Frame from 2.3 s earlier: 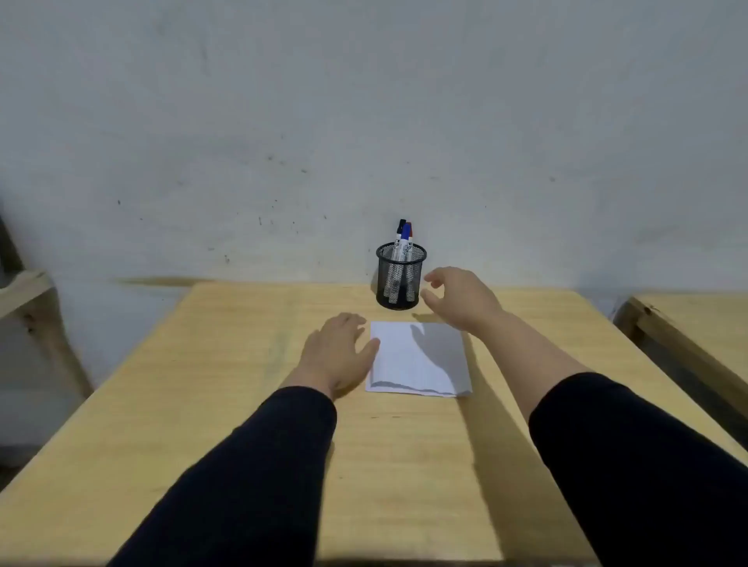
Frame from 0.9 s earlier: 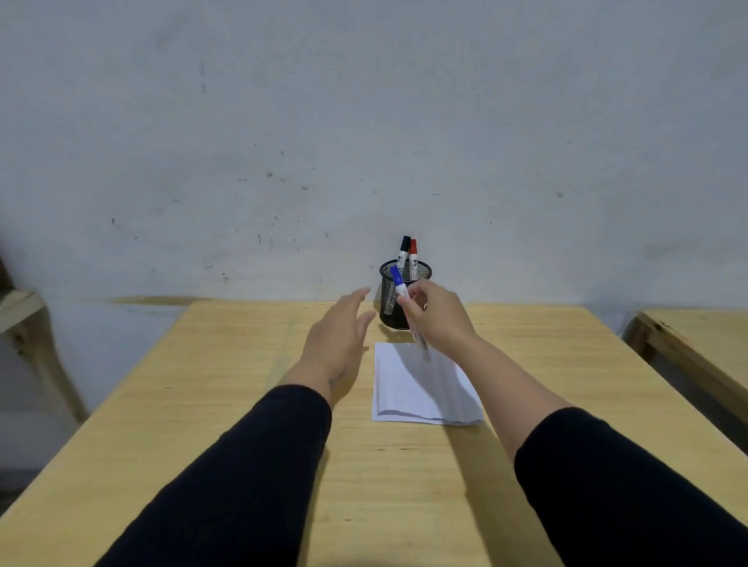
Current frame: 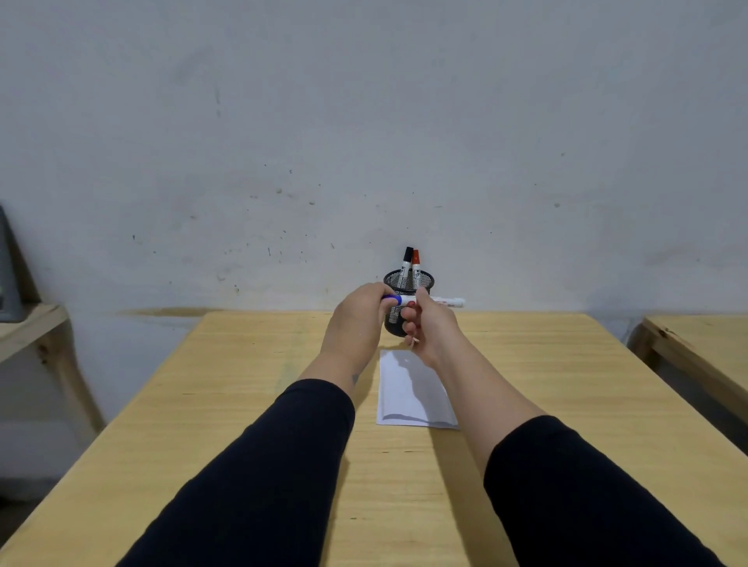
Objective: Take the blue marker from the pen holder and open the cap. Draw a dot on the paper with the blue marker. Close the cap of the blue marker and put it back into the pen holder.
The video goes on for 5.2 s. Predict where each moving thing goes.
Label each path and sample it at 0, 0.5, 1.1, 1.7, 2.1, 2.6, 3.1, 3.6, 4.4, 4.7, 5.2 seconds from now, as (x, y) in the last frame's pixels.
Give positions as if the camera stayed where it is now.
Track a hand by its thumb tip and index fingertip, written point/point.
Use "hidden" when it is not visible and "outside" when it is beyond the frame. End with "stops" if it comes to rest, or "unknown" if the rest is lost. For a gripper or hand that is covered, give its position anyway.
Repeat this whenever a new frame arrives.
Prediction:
blue marker: (425, 302) (445, 304) (438, 316) (419, 323) (411, 319) (407, 321) (415, 321) (424, 317) (430, 272) stops
blue marker cap: (392, 299) (374, 321) (363, 346) (362, 344) (362, 344) (362, 344) (362, 344) (362, 342) (368, 294) (382, 302) (396, 304)
left hand: (388, 296)/(394, 299) (366, 319)/(370, 324) (362, 346)/(362, 327) (391, 379)/(386, 362) (390, 379)/(382, 355) (389, 379)/(381, 355) (389, 378)/(380, 354) (371, 343)/(368, 324) (380, 300)/(370, 292) (392, 304)/(396, 298) (400, 307)/(405, 312)
right hand: (418, 292)/(410, 307) (431, 303)/(423, 314) (425, 314)/(423, 321) (392, 324)/(392, 329) (399, 320)/(396, 334) (395, 324)/(394, 337) (401, 322)/(398, 336) (417, 308)/(400, 328) (416, 259)/(399, 281) (415, 262)/(403, 288) (415, 264)/(412, 290)

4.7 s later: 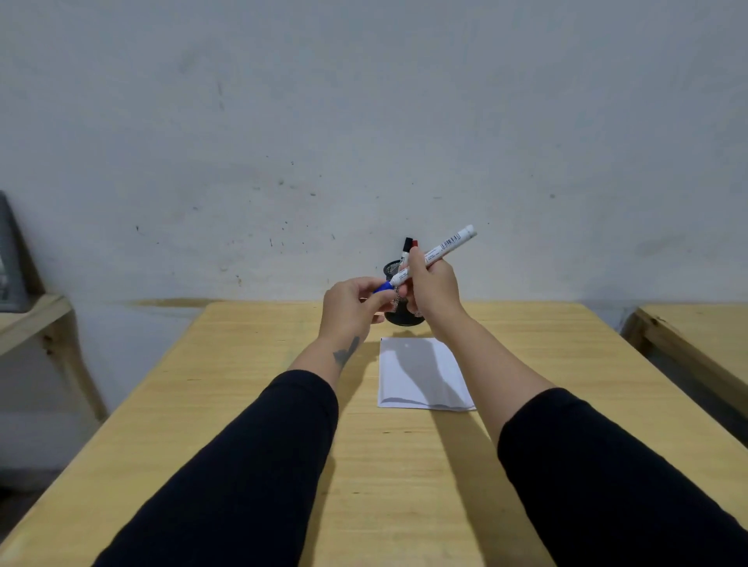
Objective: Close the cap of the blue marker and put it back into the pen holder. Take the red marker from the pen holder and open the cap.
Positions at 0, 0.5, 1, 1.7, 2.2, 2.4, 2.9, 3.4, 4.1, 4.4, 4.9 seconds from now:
blue marker: (430, 256) (430, 256) (399, 298) (416, 251) (414, 281) stops
blue marker cap: (383, 288) (396, 290) (373, 306) (428, 225) (431, 253) stops
red marker: (415, 244) (415, 244) (415, 244) (415, 244) (415, 244) (415, 244) (407, 226) (415, 267) (415, 275) (436, 281) (428, 278)
red marker cap: (415, 243) (415, 243) (415, 243) (415, 243) (415, 243) (415, 243) (420, 206) (406, 237) (386, 268) (399, 280) (392, 297)
left hand: (393, 290)/(396, 285) (401, 294)/(405, 299) (376, 308)/(381, 310) (377, 344)/(362, 328) (377, 343)/(363, 327) (377, 342)/(363, 327) (383, 352)/(362, 326) (381, 351)/(361, 329) (381, 263)/(390, 265) (392, 279)/(402, 276) (383, 295)/(387, 293)
right hand: (415, 250)/(403, 275) (414, 252)/(412, 277) (405, 299)/(402, 276) (423, 240)/(425, 245) (413, 269)/(430, 257) (413, 256)/(425, 256) (416, 220)/(419, 220) (410, 252)/(410, 254) (419, 276)/(420, 281) (428, 269)/(416, 286) (421, 272)/(412, 283)

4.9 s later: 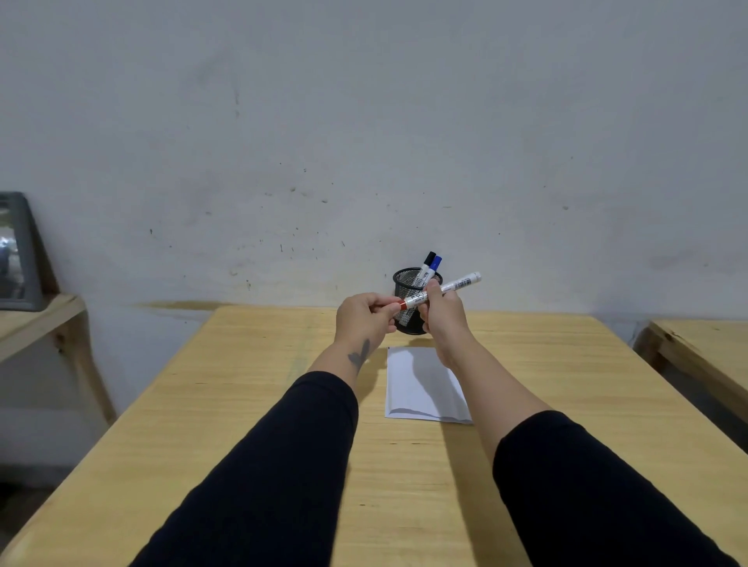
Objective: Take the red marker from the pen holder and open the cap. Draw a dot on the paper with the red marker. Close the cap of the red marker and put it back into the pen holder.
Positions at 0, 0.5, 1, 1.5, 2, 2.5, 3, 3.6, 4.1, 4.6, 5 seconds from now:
red marker: (439, 290) (447, 286) (446, 304) (421, 314) (422, 318) (421, 317) (435, 309) (455, 278) (462, 265) (443, 277) (407, 310)
red marker cap: (401, 306) (366, 326) (373, 348) (373, 348) (373, 348) (373, 348) (373, 348) (390, 307) (404, 290) (398, 296) (382, 306)
left hand: (392, 304)/(396, 302) (370, 329)/(372, 330) (386, 347)/(353, 322) (395, 366)/(350, 336) (395, 368)/(349, 337) (395, 368)/(349, 336) (379, 341)/(359, 322) (390, 310)/(387, 304) (402, 295)/(405, 288) (396, 299)/(400, 296) (379, 306)/(385, 300)
right hand: (431, 281)/(421, 292) (437, 277)/(430, 289) (420, 299)/(433, 306) (393, 311)/(394, 331) (404, 322)/(400, 333) (401, 323)/(400, 335) (406, 298)/(408, 321) (441, 266)/(423, 286) (441, 260)/(425, 280) (420, 271)/(415, 288) (410, 306)/(406, 302)

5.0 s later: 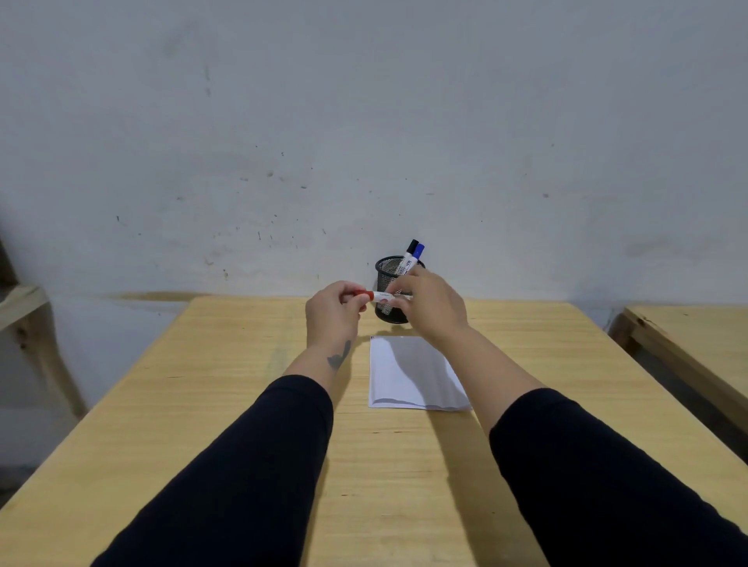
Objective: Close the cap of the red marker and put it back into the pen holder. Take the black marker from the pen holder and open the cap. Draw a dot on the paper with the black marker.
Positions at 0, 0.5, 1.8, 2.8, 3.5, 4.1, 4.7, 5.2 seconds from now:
red marker: (389, 298) (425, 231) (408, 269) stops
red marker cap: (363, 295) (448, 205) (421, 247) stops
black marker: (401, 268) (401, 268) (404, 207) (409, 259) (441, 279) (424, 295) (412, 307) (409, 311)
black marker cap: (413, 247) (413, 247) (413, 178) (371, 260) (366, 312) hidden hidden (352, 344)
left hand: (361, 295)/(367, 289) (383, 357)/(350, 327) (384, 358)/(350, 327) (368, 252)/(368, 254) (358, 309)/(360, 328) (366, 335)/(353, 335) (377, 347)/(354, 324) (376, 348)/(354, 324)
right hand: (392, 295)/(388, 290) (433, 229)/(436, 224) (406, 188)/(411, 189) (420, 261)/(420, 272) (434, 270)/(419, 285) (397, 296)/(407, 303) (387, 301)/(394, 315) (391, 310)/(389, 322)

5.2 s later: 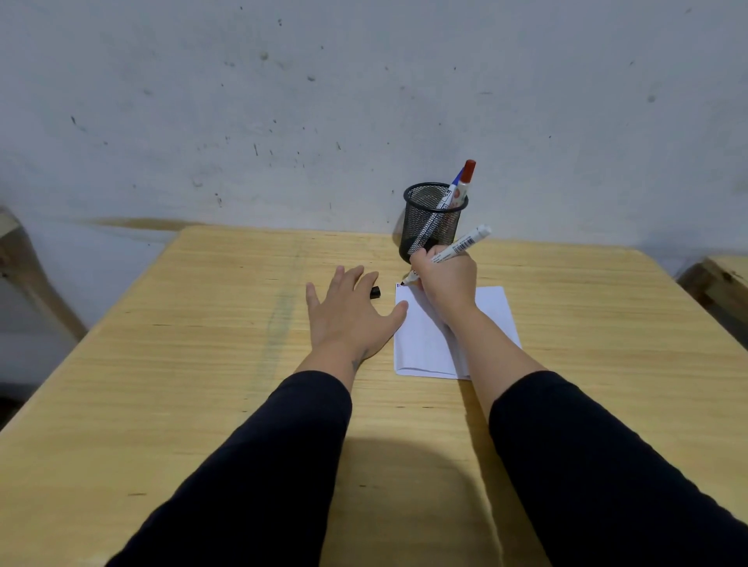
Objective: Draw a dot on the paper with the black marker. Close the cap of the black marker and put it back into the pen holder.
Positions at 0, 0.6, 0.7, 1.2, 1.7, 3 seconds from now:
black marker: (445, 255) (457, 250) (460, 248) (477, 201) (492, 196) (442, 165)
black marker cap: (374, 292) (374, 292) (374, 292) (386, 234) (422, 232) (459, 127)
left hand: (402, 299)/(375, 267) (399, 298)/(371, 266) (384, 297)/(368, 276) (383, 235)/(390, 237) (419, 234)/(424, 232) (403, 310)/(370, 273)
right hand: (421, 252)/(418, 266) (427, 250)/(425, 261) (434, 237)/(428, 259) (455, 191)/(442, 216) (465, 192)/(451, 218) (439, 154)/(436, 171)

